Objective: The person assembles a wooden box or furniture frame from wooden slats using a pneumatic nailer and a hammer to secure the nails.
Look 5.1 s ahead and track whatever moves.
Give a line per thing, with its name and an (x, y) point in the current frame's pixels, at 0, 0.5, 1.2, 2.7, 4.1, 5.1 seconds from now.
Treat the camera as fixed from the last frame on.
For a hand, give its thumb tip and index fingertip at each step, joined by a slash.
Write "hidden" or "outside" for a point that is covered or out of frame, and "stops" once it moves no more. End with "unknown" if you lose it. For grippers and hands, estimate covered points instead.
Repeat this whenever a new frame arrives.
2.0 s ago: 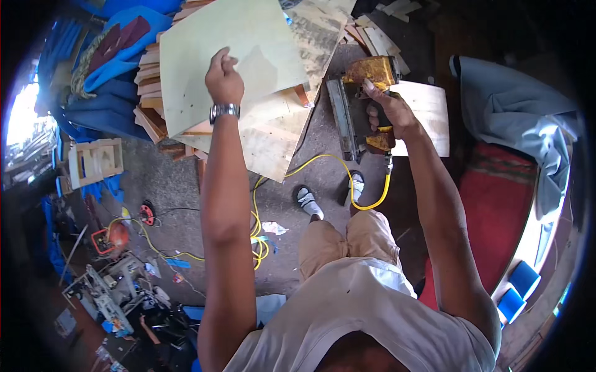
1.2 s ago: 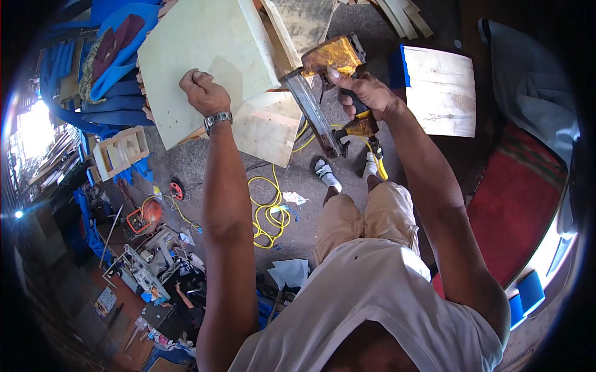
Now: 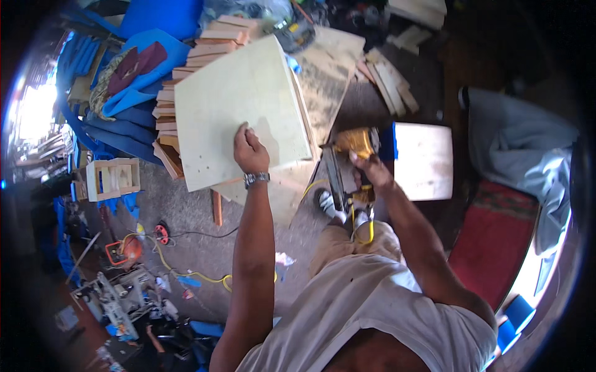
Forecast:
yellow pneumatic nailer: (352, 163) (376, 113) (346, 67) (346, 69) (348, 51) (367, 48)
left hand: (248, 134)/(245, 125) (258, 124)/(253, 116) (241, 16)/(245, 21) (258, 55)/(257, 50) (334, 86)/(304, 74) (364, 103)/(355, 77)
right hand: (352, 156)/(353, 161) (379, 99)/(379, 107) (339, 72)/(347, 75) (344, 74)/(347, 72) (360, 39)/(345, 53) (375, 34)/(363, 44)

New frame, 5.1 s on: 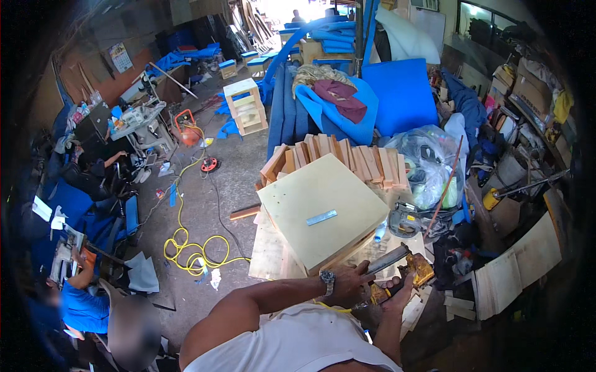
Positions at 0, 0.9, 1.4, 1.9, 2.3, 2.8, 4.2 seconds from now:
yellow pneumatic nailer: (400, 273) (419, 265) (424, 290) (416, 269) (407, 260) stops
grey strip of nails: (321, 218) (328, 212) (333, 217) (386, 215) (401, 224) (388, 250) hidden
left hand: (359, 290)/(375, 276) (333, 226)/(331, 213) (328, 220)/(326, 215) (385, 208)/(383, 205) (402, 222)/(399, 216) (387, 249)/(387, 239) (273, 212)/(274, 209)
right hand: (414, 273)/(403, 270) (445, 270)/(427, 270) (448, 300)/(428, 296) (439, 280)/(423, 263) (424, 266)/(405, 258) (425, 266)/(406, 260) (412, 257)/(407, 261)

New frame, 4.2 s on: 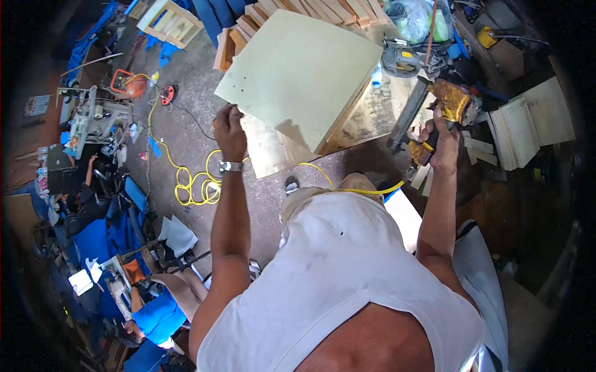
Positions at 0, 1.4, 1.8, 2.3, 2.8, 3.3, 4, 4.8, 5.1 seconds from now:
yellow pneumatic nailer: (436, 113) (352, 212) (347, 209) (238, 170) (236, 195) (254, 195) (209, 101) (208, 93) (209, 90)
plywood box frame: (300, 79) (300, 79) (300, 79) (300, 79) (305, 80) (309, 80) (313, 61) (323, 67) (325, 68)
left hand: (237, 110)/(237, 105) (250, 163)/(252, 164) (217, 158)/(220, 153) (243, 117)/(229, 99) (243, 102)/(234, 87) (240, 100)/(233, 86) (241, 101)/(239, 94) stops
right hand: (437, 112)/(432, 116) (375, 211)/(355, 216) (372, 211)/(350, 224) (239, 168)/(242, 183) (231, 195)/(242, 204) (249, 196)/(260, 204) (201, 95)/(218, 112) (198, 86)/(218, 102) (198, 82)/(220, 96)

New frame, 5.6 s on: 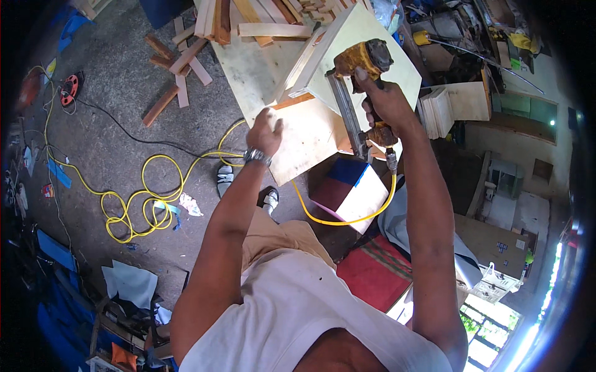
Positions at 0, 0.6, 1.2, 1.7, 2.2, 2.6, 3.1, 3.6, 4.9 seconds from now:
yellow pneumatic nailer: (360, 86) (354, 94) (361, 225) (392, 222) (387, 229) (342, 236) (335, 204) (338, 198) (335, 192)
plywood box frame: (349, 67) (349, 67) (349, 67) (335, 90) (348, 89) (371, 107) (361, 106) stops
left hand: (281, 121)/(268, 110) (214, 187)/(214, 183) (287, 48)/(290, 49) (263, 86)/(270, 85) (303, 124)/(303, 122) (392, 130)/(389, 124) (389, 133)/(385, 127) stops
right hand: (357, 72)/(364, 100) (352, 80)/(356, 108) (356, 225)/(355, 228) (384, 222)/(376, 231) (371, 237)/(374, 227) (318, 243)/(336, 228) (309, 203)/(331, 192) (316, 195)/(331, 188) (312, 190)/(328, 182)

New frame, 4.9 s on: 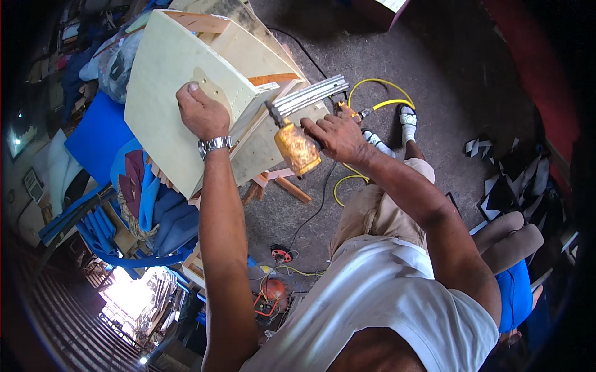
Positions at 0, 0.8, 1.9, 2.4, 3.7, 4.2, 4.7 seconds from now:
yellow pneumatic nailer: (305, 133) (329, 117) (410, 38) hidden (188, 5) stops
plywood box frame: (197, 95) (194, 97) (175, 78) (192, 116) (195, 125) (204, 127) (204, 127)
left hand: (193, 86)/(193, 84) (197, 86)/(196, 86) (216, 63)/(196, 80) (257, 123)/(223, 111) (151, 106)/(151, 106) (157, 103)/(150, 107) (150, 102)/(145, 105)
right hand: (318, 139)/(303, 122) (340, 125)/(327, 109) (429, 63)/(417, 38) unknown

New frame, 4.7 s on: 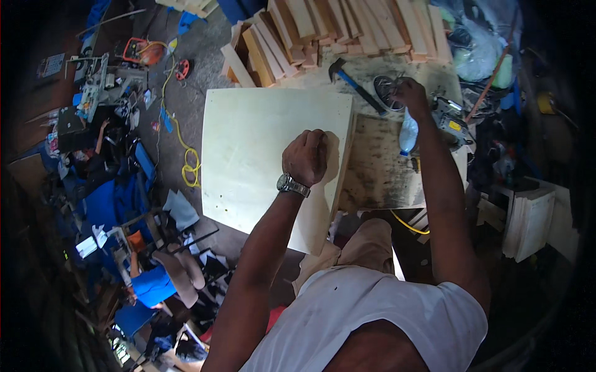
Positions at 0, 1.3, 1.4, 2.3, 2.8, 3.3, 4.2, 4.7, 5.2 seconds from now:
blue-handled claw hammer: (354, 84) (354, 84) (354, 84) (354, 84) (352, 94) (361, 100) (424, 276) (382, 231) (426, 241)
handful of loose nails: (397, 88) hidden hidden hidden hidden hidden (316, 99) (281, 113) (312, 102)
left hand: (324, 142)/(325, 135) (293, 170)/(290, 171) (294, 170)/(291, 171) (293, 147)/(286, 144) (298, 145)/(292, 146) (296, 143)/(292, 144) (321, 101)/(322, 91) (285, 118)/(285, 111) (321, 101)/(317, 97)
right hand: (402, 84)/(398, 84) (361, 183)/(361, 176) (362, 182)/(363, 176) (370, 152)/(372, 142) (369, 127)/(374, 123) (361, 131)/(369, 127) (393, 270)/(395, 271) (363, 256)/(368, 254) (401, 260)/(408, 256)

